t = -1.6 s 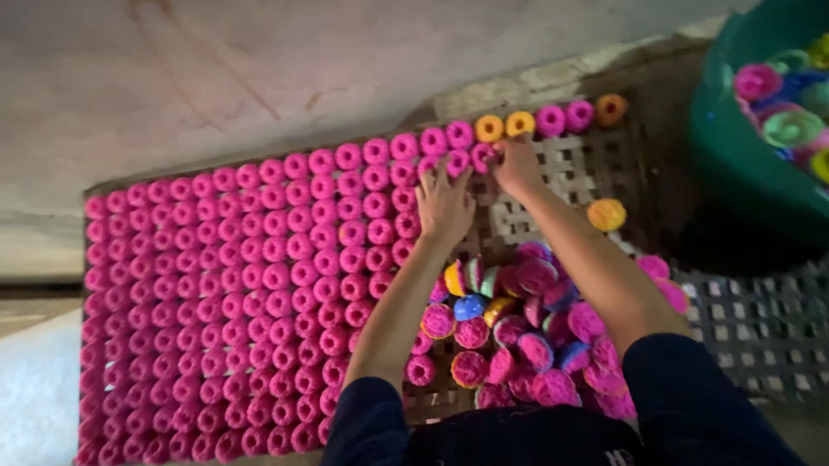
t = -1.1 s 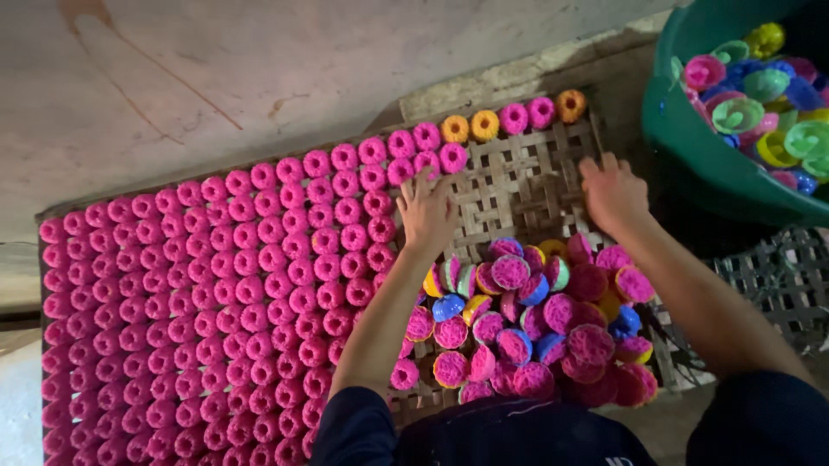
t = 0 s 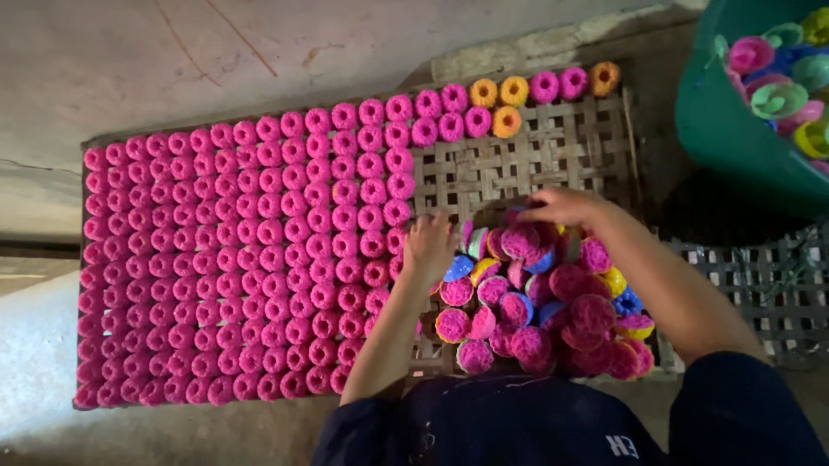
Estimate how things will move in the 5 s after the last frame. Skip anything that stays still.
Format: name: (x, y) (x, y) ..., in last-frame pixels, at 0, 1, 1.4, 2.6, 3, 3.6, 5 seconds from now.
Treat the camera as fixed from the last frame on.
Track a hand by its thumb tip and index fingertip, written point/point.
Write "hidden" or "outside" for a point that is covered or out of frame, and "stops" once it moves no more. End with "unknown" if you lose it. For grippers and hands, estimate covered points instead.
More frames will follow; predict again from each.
blue plastic mold: hidden (597, 152) (724, 111) hidden hidden hidden hidden
pink ring cracker: hidden (572, 184) (572, 184) (537, 118) stops
yellow plastic mold: (459, 222) (498, 185) hidden (462, 173) (460, 175) (466, 174) hidden
pink ring cracker: hidden hidden hidden (510, 149) (510, 149) (577, 116) (573, 111)
left hand: (455, 236)/(445, 220) (500, 203)/(495, 175) (493, 190)/(497, 156) (476, 187)/(457, 152) (472, 187)/(451, 154) (481, 187)/(461, 155) (549, 243)/(563, 215)
right hand: (521, 217)/(526, 207) (582, 175)/(606, 152) (680, 137)/(724, 136) (539, 109)/(555, 98) (535, 116)/(545, 108) (569, 118)/(585, 109) (603, 229)/(591, 218)

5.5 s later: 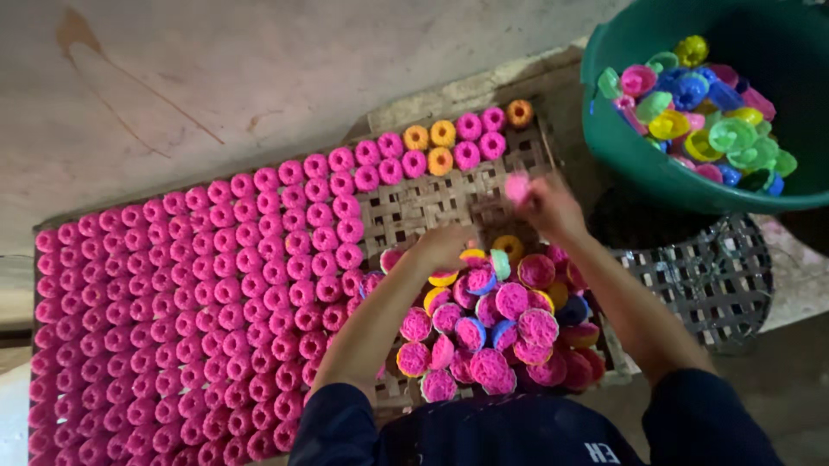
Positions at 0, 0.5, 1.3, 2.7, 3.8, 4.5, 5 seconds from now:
pink plastic mold: (518, 188) (547, 156) hidden hidden hidden hidden hidden
pink ring cracker: hidden (519, 211) (516, 210) (512, 134) stops
yellow plastic mold: hidden (472, 253) (442, 187) (417, 212) (385, 220) (575, 179) hidden
pink ring cracker: hidden hidden hidden (443, 212) (538, 121) (534, 126) (534, 126)
left hand: (463, 263)/(471, 243) (472, 267)/(472, 243) (454, 207)/(430, 182) (430, 228)/(406, 207) (399, 238)/(373, 219) (509, 291)/(484, 246) (379, 263)/(370, 250)
right hand: (519, 203)/(528, 194) (529, 178)/(553, 165) (515, 214)/(527, 198) (444, 217)/(450, 200) (534, 120)/(548, 109) (558, 197)/(574, 159) (446, 236)/(437, 224)

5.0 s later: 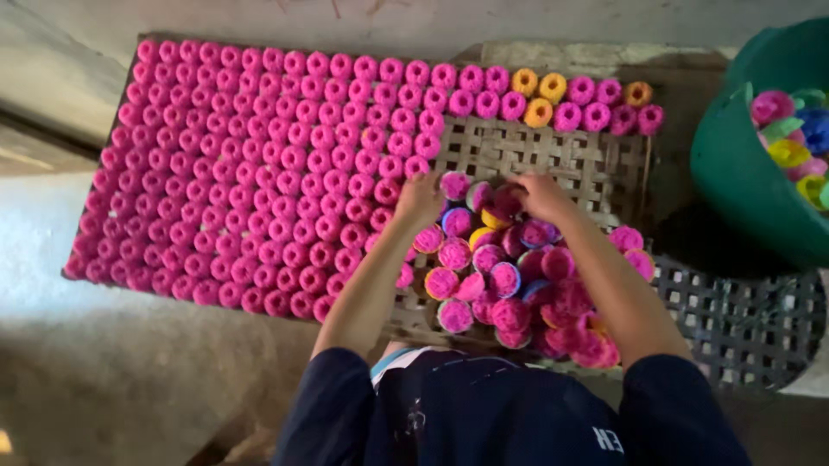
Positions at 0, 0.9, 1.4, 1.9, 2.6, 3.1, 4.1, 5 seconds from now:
green plastic mold: hidden (508, 140) (532, 137) hidden hidden hidden hidden hidden
green plastic mold: hidden (460, 147) (459, 125) (470, 134) (532, 132) hidden hidden hidden
blue plastic mold: hidden hidden hidden hidden hidden hidden (494, 129) (663, 94)
left hand: (443, 189)/(439, 175) (457, 158)/(460, 133) (461, 150)/(448, 116) (472, 149)/(467, 111) (460, 204)/(473, 171) (494, 156)/(500, 97) (492, 154)/(499, 107) (467, 224)/(473, 186)
right hand: (514, 191)/(510, 178) (497, 159)/(524, 123) (517, 143)/(547, 123) (577, 124)/(591, 110) (516, 143)/(548, 137) (510, 149)/(510, 142) (576, 127)/(599, 114) (630, 125)/(667, 111)

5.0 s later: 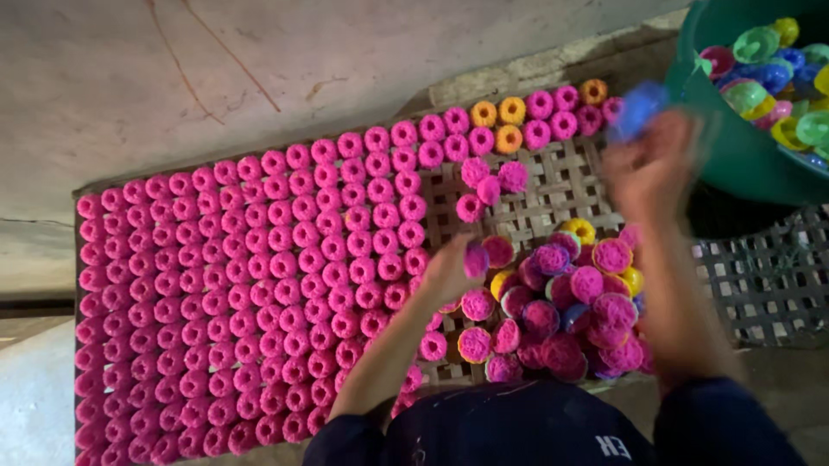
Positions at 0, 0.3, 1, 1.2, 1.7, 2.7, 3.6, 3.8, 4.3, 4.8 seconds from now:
blue plastic mold: hidden (503, 200) (559, 202) (559, 202) (559, 202) (536, 209) (525, 189) (533, 198) hidden hidden
yellow plastic mold: hidden hidden (489, 246) (496, 215) (505, 220) hidden hidden hidden hidden hidden
yellow plastic mold: hidden hidden hidden hidden hidden (440, 240) (454, 218) (459, 238) (471, 236) (444, 243)
left hand: (483, 281)/(473, 239) (506, 228)/(494, 178) (499, 261)/(491, 224) (505, 235)/(496, 192) (477, 234)/(461, 191) (432, 230)/(446, 226) (464, 233)/(464, 214) (469, 254)/(459, 222) (445, 222)/(469, 207) (423, 230)/(441, 218)
right hand: (614, 147)/(649, 128) (534, 200)/(526, 195) (560, 182)/(565, 176) (558, 180)/(560, 172) (504, 230)/(514, 204) (548, 205)/(551, 203) (522, 215)/(535, 174) (519, 214)/(535, 187) (535, 216)/(525, 205) (467, 232)/(464, 225)

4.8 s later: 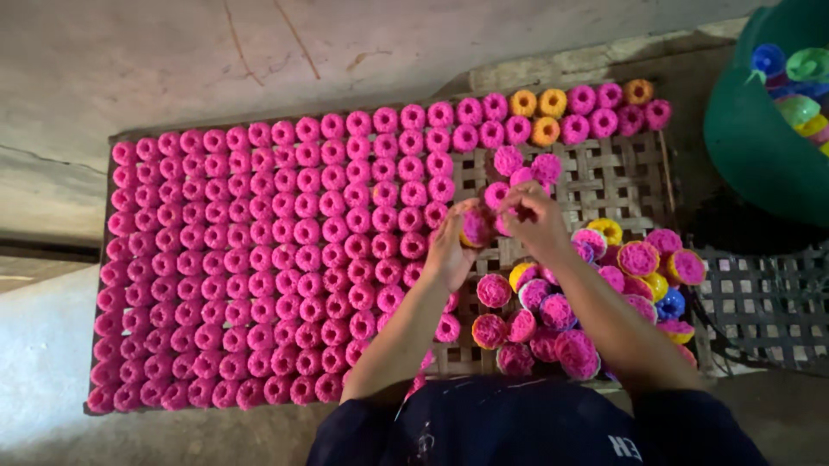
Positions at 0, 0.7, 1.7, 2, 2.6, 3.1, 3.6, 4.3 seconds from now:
pink ring cracker: (545, 168) (545, 168) (545, 168) (545, 168) (545, 168) (545, 168) (535, 164) (523, 159)
yellow plastic mold: (474, 227) (455, 229) (423, 227) (418, 232) (425, 232) hidden hidden (531, 215)
pink ring cracker: hidden (472, 226) (467, 161) stops
left hand: (455, 211)/(474, 201) (451, 219)/(460, 207) (410, 217)/(416, 205) (406, 222)/(411, 211) (413, 224)/(417, 214) (469, 161)/(449, 153) (459, 155)/(446, 144) (525, 227)/(533, 206)
right hand: (500, 217)/(497, 210) (487, 220)/(482, 212) (468, 159)/(476, 143) (463, 161)/(474, 141) (518, 148)/(523, 125) (499, 157)/(509, 142) (518, 148)/(520, 143) (524, 153)/(536, 141)

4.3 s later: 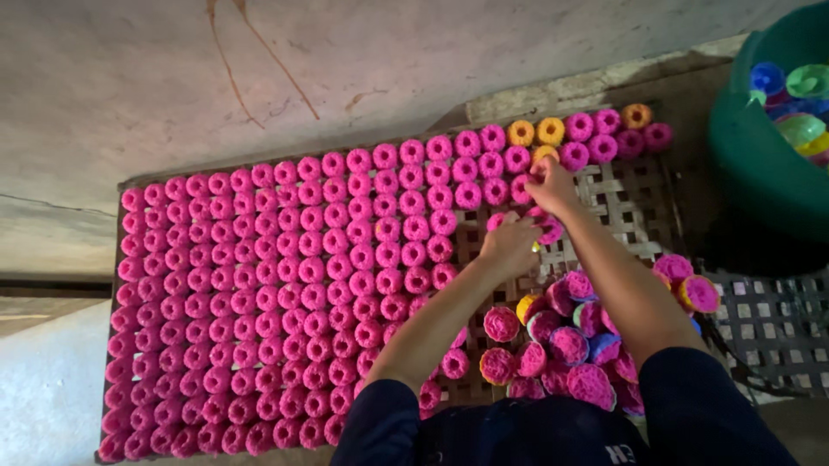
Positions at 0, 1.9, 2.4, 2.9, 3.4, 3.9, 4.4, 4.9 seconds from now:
pink ring cracker: (497, 223) (504, 222) (470, 219) (474, 220) hidden hidden hidden (474, 226)
pink ring cracker: (513, 252) (513, 252) (513, 252) (513, 252) (532, 224) (527, 215) stops
pink ring cracker: (549, 228) (540, 210) (498, 220) stops
yellow plastic mold: hidden hidden (613, 258) (613, 258) (613, 258) (613, 258) (602, 253) (584, 226)
left hand: (529, 259)/(536, 237) (503, 227)/(492, 207) (471, 222)/(462, 214) (471, 214)/(469, 203) (501, 212)/(496, 202) (496, 211)/(484, 202) (524, 230)/(516, 208) (541, 230)/(551, 229)
right hand: (524, 181)/(536, 169) (549, 209)/(542, 202) (506, 211)/(518, 199) (512, 214)/(516, 207) (534, 219)/(541, 209) (546, 216)/(559, 199) (591, 255)/(623, 223) (573, 240)/(584, 213)

